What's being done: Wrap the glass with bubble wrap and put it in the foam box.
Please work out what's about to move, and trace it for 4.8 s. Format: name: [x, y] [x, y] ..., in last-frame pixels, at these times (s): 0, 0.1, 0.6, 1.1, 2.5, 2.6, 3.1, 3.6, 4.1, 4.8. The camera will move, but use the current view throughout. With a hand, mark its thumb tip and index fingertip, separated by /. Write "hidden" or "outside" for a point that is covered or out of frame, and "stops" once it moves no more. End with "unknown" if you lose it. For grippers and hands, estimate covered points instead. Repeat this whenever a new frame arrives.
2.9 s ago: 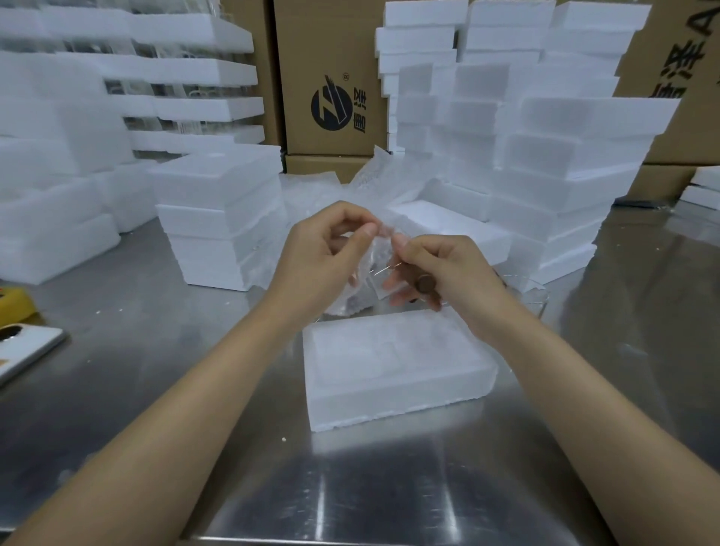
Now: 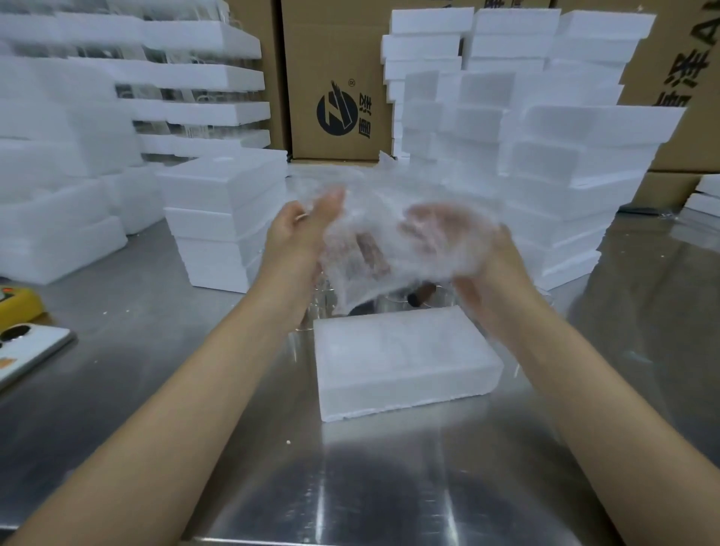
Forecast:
glass cup with wooden handle: [343, 242] [327, 222] [383, 241] [392, 244] [417, 265] [414, 264] [390, 241] [371, 258] stops
bubble wrap bag: [394, 234] [370, 179] [418, 222] [412, 231] [422, 247] [419, 247] [390, 221] [373, 253] [375, 255] [375, 247]
left hand: [345, 187]/[338, 204] [314, 179]/[315, 196] [397, 241]/[381, 221] [403, 234]/[393, 221] [450, 258]/[441, 227] [431, 258]/[428, 226] [390, 240]/[394, 218] [342, 251]/[356, 216] [349, 247]/[378, 240] [374, 246]/[375, 232]
right hand: [426, 230]/[413, 212] [448, 244]/[443, 194] [426, 235]/[422, 228] [424, 227]/[444, 190] [438, 253]/[418, 229] [430, 249]/[417, 223] [407, 235]/[404, 208] [360, 272]/[377, 224] [388, 253]/[394, 233] [388, 242]/[414, 197]

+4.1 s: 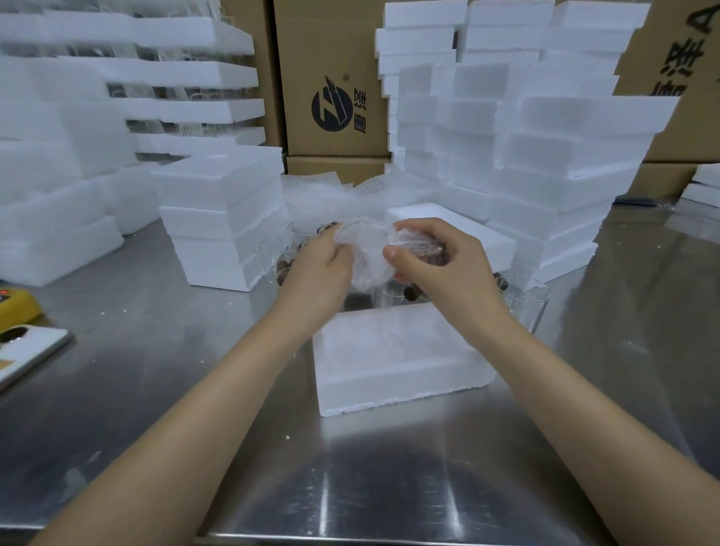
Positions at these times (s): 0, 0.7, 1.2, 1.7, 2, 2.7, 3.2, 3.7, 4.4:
glass cup with wooden handle: [366, 252] [367, 257] [396, 276] [368, 265] [397, 231] [363, 274] [382, 316] [371, 315] [376, 315]
bubble wrap bag: [371, 250] [370, 242] [399, 259] [370, 250] [394, 227] [363, 271] [386, 312] stops
left hand: [345, 243]/[374, 234] [370, 241]/[370, 227] [397, 254]/[408, 256] [352, 248]/[365, 265] [387, 215]/[371, 194] [369, 284]/[372, 269] [366, 342]/[371, 333] [353, 333]/[373, 332] [327, 306]/[357, 321]
right hand: [383, 248]/[389, 227] [383, 236]/[409, 191] [414, 257]/[400, 252] [362, 269]/[354, 241] [417, 209]/[398, 210] [416, 328]/[408, 316] [438, 322]/[441, 319] [437, 315]/[433, 304] [443, 299]/[425, 305]

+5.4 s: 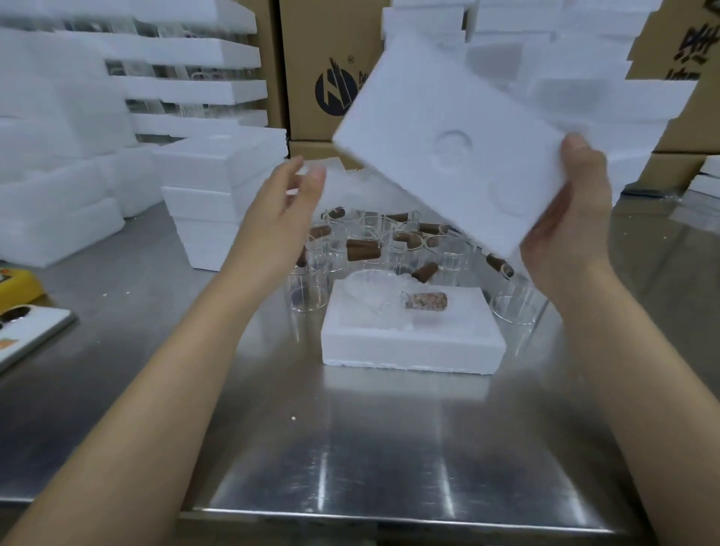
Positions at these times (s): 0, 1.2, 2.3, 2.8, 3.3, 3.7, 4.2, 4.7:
white foam box base: [411, 332] [419, 340] [448, 342] [317, 115] [225, 118] [232, 115] stops
white foam box lid: [456, 144] [426, 286] [454, 286] [292, 45] [201, 76] [227, 81] stops
short stack of white foam boxes: [214, 197] [214, 197] [214, 197] [214, 197] [214, 197] [214, 197] [233, 190] [239, 183]
left hand: [316, 161]/[314, 155] [362, 239]/[337, 292] [397, 268]/[400, 314] [204, 67]/[239, 93] [157, 46]/[131, 116] [160, 134]/[131, 163] [193, 215]/[171, 225] [176, 206]/[185, 211]
right hand: [563, 134]/[536, 128] [449, 234]/[454, 257] [474, 234]/[496, 267] [492, 195]/[470, 196] [481, 211]/[459, 208] [478, 219]/[453, 218] [462, 233]/[438, 233] [456, 241]/[433, 245]

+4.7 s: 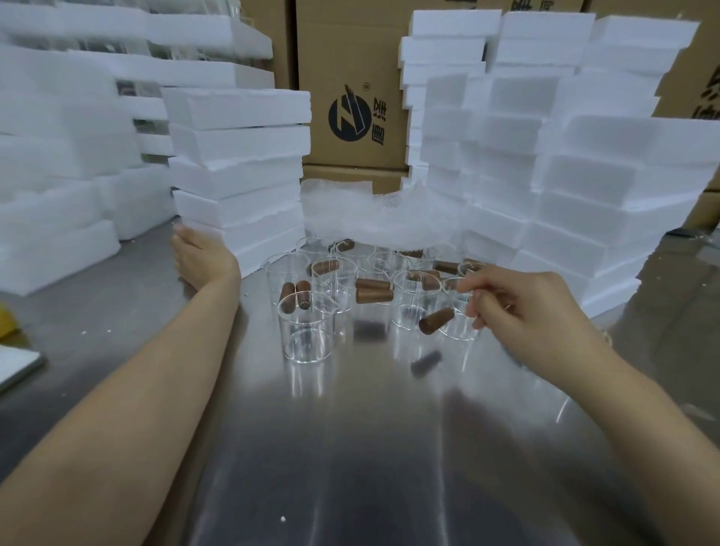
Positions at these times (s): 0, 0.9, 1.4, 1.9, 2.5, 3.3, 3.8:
short stack of white foam boxes: [241, 214] [209, 225] stops
glass cup with wooden handle: [458, 312] [458, 312] [458, 312] [458, 312] [458, 312] [458, 312] [474, 310]
bubble wrap bag: hidden hidden [362, 215] [380, 216] [456, 250] [342, 236] [365, 268]
bunch of bubble wrap bags: [366, 214] [366, 214] [345, 212] [362, 196] [290, 200] [307, 234] [307, 234]
left hand: [173, 233]/[184, 238] [428, 352]/[415, 357] [419, 334]/[424, 319] [423, 285]/[355, 224] [275, 240]/[266, 212] [268, 231]/[281, 234] [328, 268]/[331, 251]
right hand: [483, 292]/[457, 297] [405, 247]/[385, 216] [402, 212]/[413, 217] [434, 274]/[444, 272] [500, 235]/[509, 226] [494, 271]/[465, 258] [450, 310]/[447, 328]

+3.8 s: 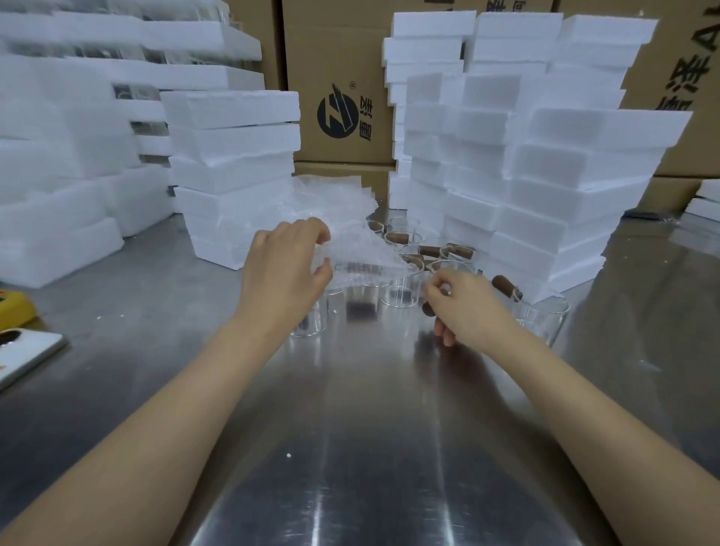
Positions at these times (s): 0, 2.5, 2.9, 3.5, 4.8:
glass cup with wooden handle: [452, 285] hidden [366, 274] [334, 229] [398, 298]
bubble wrap bag: [354, 250] hidden [422, 285] [383, 233] [424, 273]

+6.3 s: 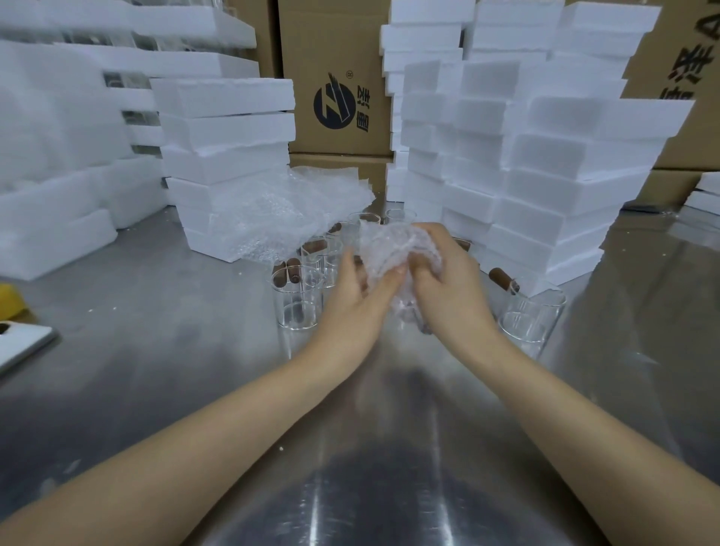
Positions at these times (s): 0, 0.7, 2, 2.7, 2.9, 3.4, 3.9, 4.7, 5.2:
glass cup with wooden handle: [396, 268] [392, 283] [348, 260] [390, 293] [386, 298] [385, 296] [389, 285] [375, 254] [419, 311]
bubble wrap bag: [398, 257] [392, 269] [360, 247] [391, 273] [390, 276] [387, 278] [388, 265] [368, 251] [414, 310]
left hand: [396, 269]/[380, 237] [398, 281]/[393, 271] [324, 251]/[336, 216] [373, 273]/[379, 285] [358, 303]/[362, 293] [377, 256]/[374, 276] [373, 277]/[389, 255] [389, 277]/[405, 268] [424, 328]/[412, 265]
right hand: [413, 255]/[395, 234] [420, 271]/[402, 259] [365, 259]/[416, 193] [402, 277]/[391, 279] [400, 294]/[378, 279] [384, 262]/[390, 284] [384, 265]/[381, 239] [403, 256]/[397, 213] [443, 293]/[448, 311]

